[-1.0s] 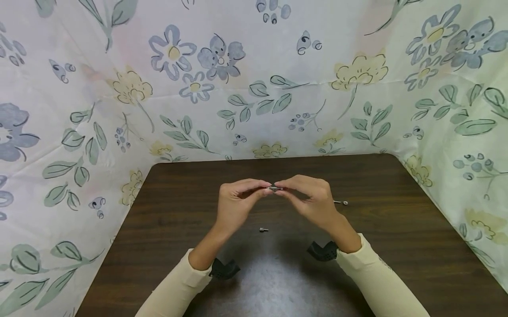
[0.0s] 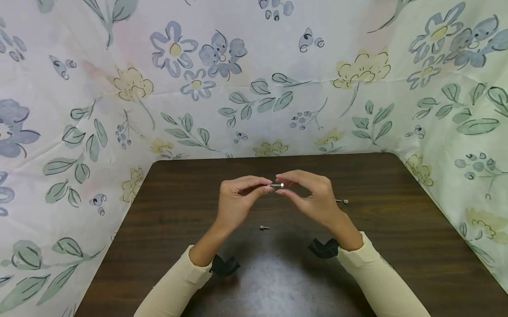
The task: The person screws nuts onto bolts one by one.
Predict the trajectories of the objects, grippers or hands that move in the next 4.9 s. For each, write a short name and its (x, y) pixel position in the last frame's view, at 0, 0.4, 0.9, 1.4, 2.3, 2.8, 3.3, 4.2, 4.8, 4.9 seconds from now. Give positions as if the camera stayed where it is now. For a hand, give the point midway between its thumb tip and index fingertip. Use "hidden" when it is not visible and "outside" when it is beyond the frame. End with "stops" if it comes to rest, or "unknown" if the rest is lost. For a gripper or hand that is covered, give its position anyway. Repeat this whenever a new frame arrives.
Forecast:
right hand: (277, 186) (278, 189) (287, 193) (283, 190) (283, 189) (283, 192) (285, 193) (281, 192) stops

